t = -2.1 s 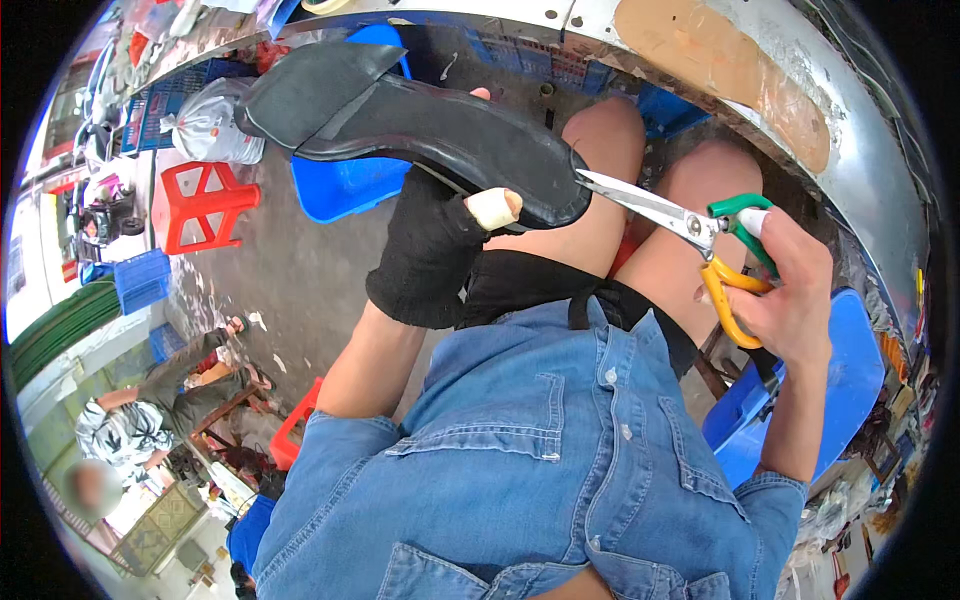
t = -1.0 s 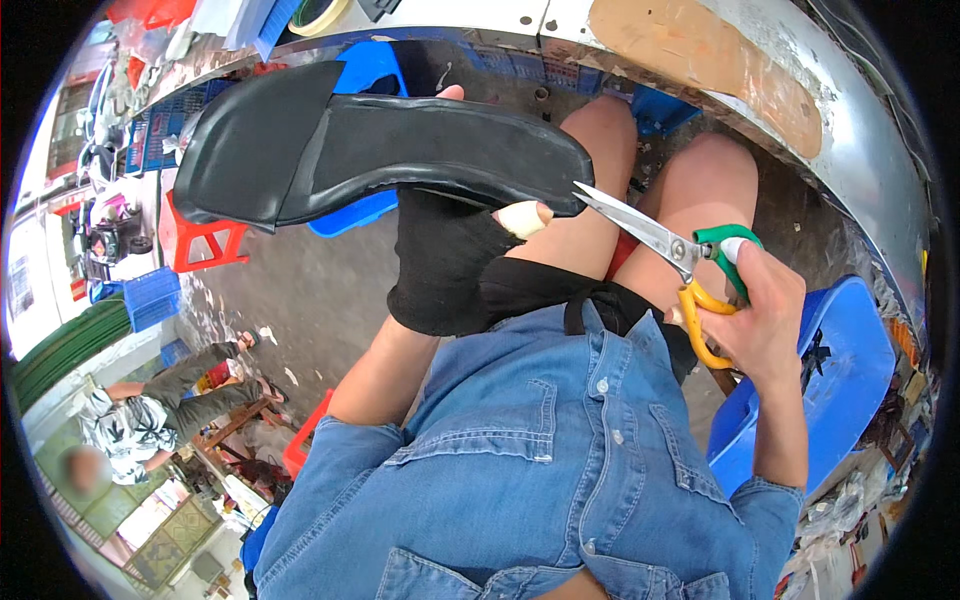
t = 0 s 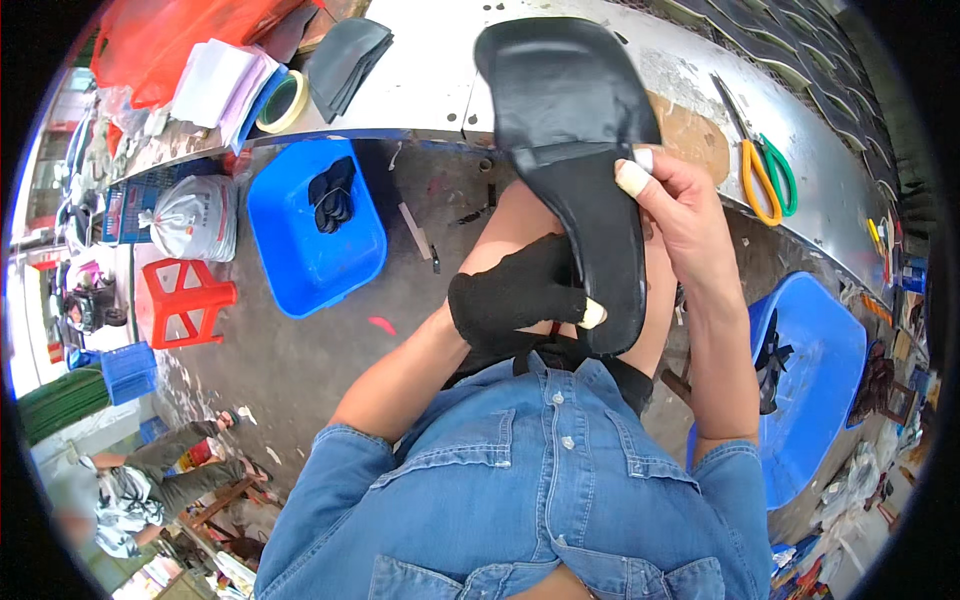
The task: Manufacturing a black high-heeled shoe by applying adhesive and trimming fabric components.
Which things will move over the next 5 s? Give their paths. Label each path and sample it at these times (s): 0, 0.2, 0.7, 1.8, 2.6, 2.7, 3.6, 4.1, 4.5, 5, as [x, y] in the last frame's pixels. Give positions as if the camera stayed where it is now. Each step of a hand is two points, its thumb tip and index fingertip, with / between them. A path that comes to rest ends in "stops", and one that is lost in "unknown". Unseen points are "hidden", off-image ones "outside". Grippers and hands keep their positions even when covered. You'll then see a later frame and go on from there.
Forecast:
shoe sole wrapped in black leather: [585, 172] [605, 180] [621, 189] [615, 113] [650, 156] [649, 169] [597, 175] [622, 202] [660, 169] [655, 145]
left hand: [599, 321]/[619, 254] [545, 166]/[557, 157] [526, 137]/[513, 129] [626, 163]/[619, 129] [622, 190]/[630, 158] [614, 184]/[616, 156] [551, 129]/[586, 133] [593, 164]/[598, 162] [618, 169]/[629, 165] [588, 128]/[609, 120]
right hand: [622, 173]/[606, 177] [635, 183]/[625, 189] [654, 188]/[647, 181] [624, 243]/[696, 154] [668, 202]/[675, 167] [679, 200]/[685, 166] [657, 257]/[642, 209] [676, 169]/[660, 181] [680, 201]/[682, 167] [691, 281]/[639, 201]

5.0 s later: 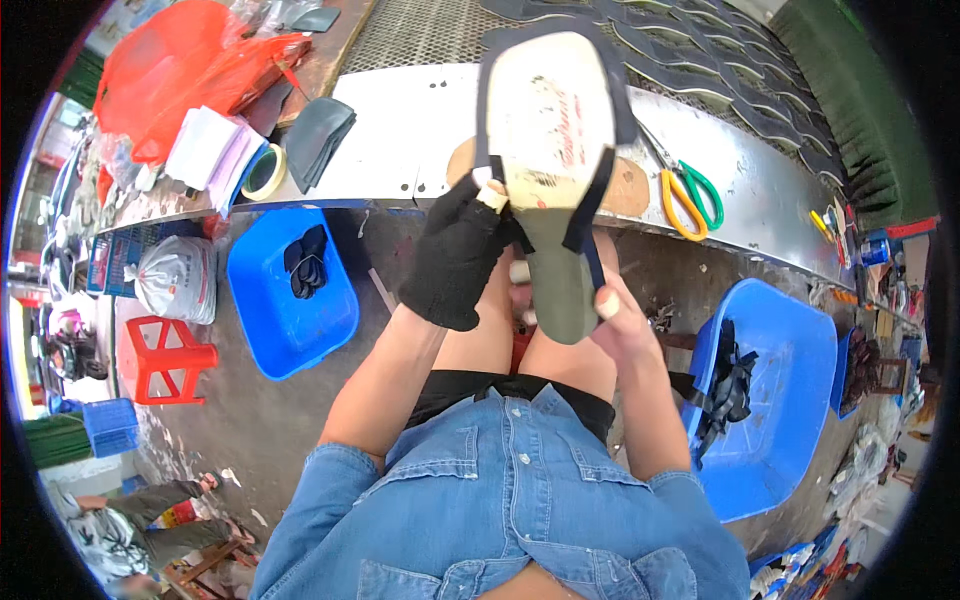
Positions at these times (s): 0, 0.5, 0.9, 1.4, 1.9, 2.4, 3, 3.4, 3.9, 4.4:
shoe sole wrapped in black leather: [555, 187] [538, 169] [538, 171] [507, 181] [496, 214] [513, 282] [546, 188] [649, 162] [784, 223] [784, 223]
left hand: [493, 185]/[514, 175] [524, 186]/[535, 188] [511, 182]/[529, 192] [504, 199]/[519, 194] [501, 241]/[508, 227] [508, 284]/[534, 263] [518, 203]/[528, 199] [535, 192]/[541, 181] [496, 277]/[504, 268] [508, 301]/[515, 294]
right hand: [595, 292]/[552, 237] [586, 263]/[636, 215] [583, 275]/[633, 219] [582, 277]/[627, 214] [609, 289]/[595, 237] [545, 240]/[545, 281] [643, 255]/[642, 223] [681, 243]/[716, 219] [792, 274]/[820, 282] [731, 400]/[735, 408]

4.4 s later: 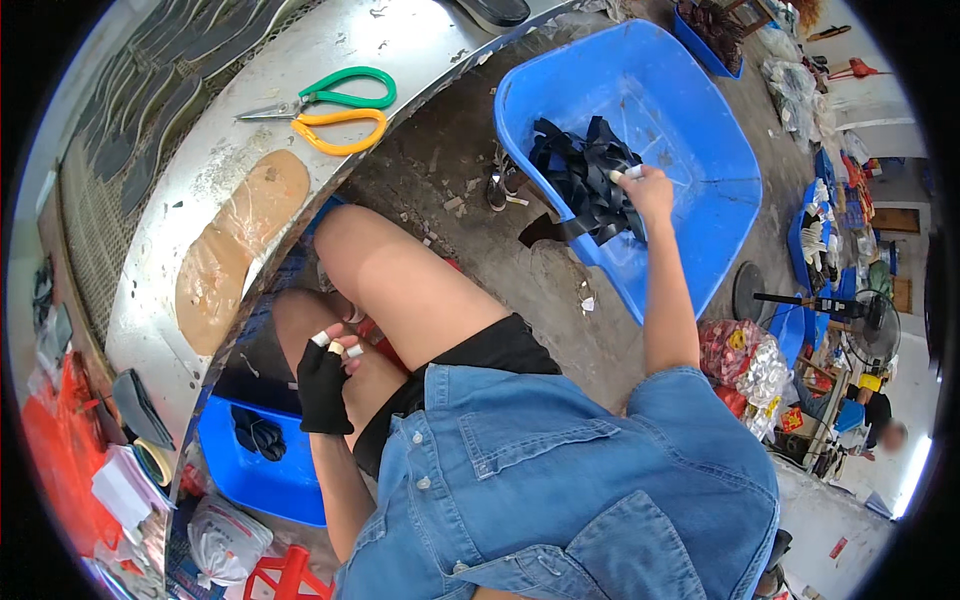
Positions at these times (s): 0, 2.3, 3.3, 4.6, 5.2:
black leather strip: hidden hidden [567, 163] [366, 179] [184, 281]
right hand: [617, 179]/[630, 180] [582, 142]/[587, 146] [613, 136]/[595, 135] [441, 207]/[430, 173] [569, 125]/[566, 93]

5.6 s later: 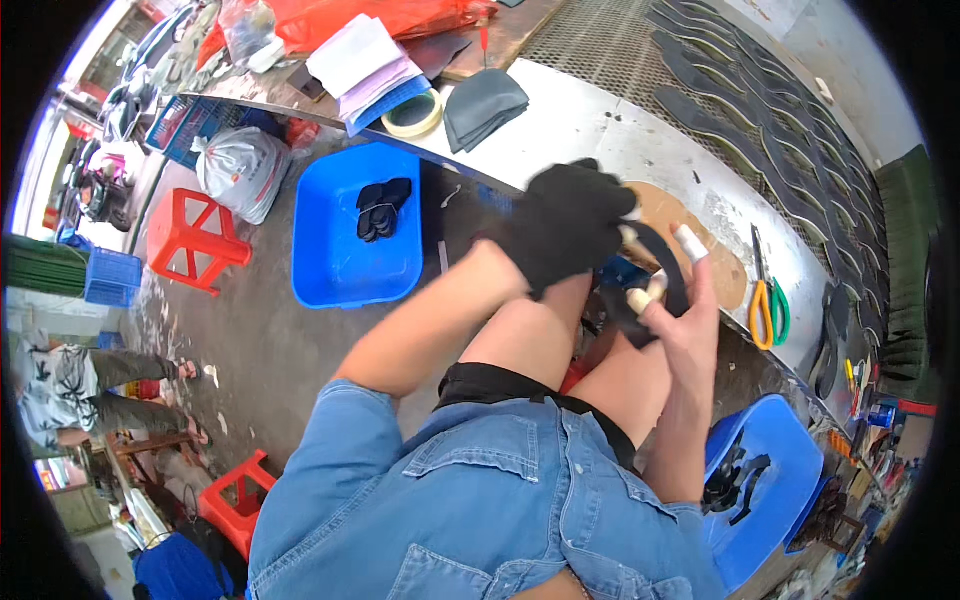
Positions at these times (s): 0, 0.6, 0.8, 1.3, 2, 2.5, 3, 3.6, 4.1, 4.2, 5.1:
black leather strip: [657, 258] [683, 265] [689, 259] [627, 178] [637, 140] [607, 130] [656, 129] [633, 216] [647, 213] [649, 212] [658, 215]
black shoe sole with bare pale edge: [708, 127] [708, 127] [708, 127] [720, 129] [590, 264] [679, 242] [809, 310] [799, 359] [673, 414] [675, 413] [695, 409]
left hand: [621, 247]/[615, 221] [599, 255]/[611, 258] [663, 290]/[688, 296] [634, 163]/[652, 182] [631, 135]/[651, 135] [649, 129]/[673, 139] [671, 131]/[686, 166] [652, 215]/[667, 225] [658, 213]/[688, 227] [661, 212]/[691, 226] [669, 217]/[694, 230]
right hand: [641, 296]/[667, 241] [700, 252]/[688, 246] [717, 264]/[703, 255] [740, 179]/[754, 169] [686, 290]/[693, 238] [702, 343]/[673, 300] [799, 350]/[784, 305] [731, 332]/[779, 290] [701, 309]/[713, 287] [703, 306]/[715, 283] [712, 305]/[720, 282]

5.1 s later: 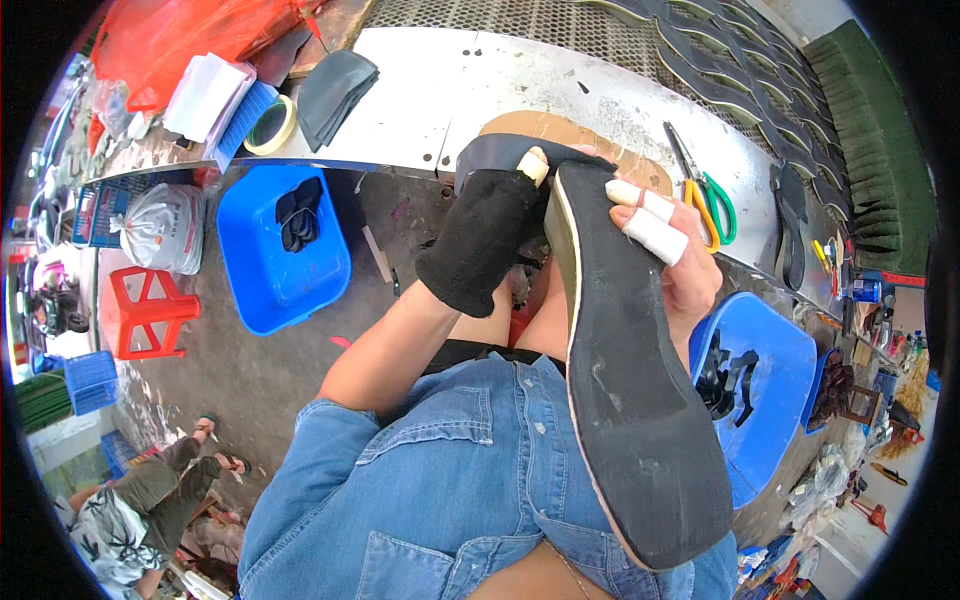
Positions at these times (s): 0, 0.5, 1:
black leather strip: [525, 150] [537, 120] [545, 162]
black shoe sole with bare pale edge: [630, 360] [665, 318] [632, 312]
left hand: [534, 150]/[581, 154] [500, 118]/[512, 113] [560, 173]/[569, 142]
right hand: [617, 240]/[617, 212] [638, 208]/[660, 170] [633, 204]/[651, 160]

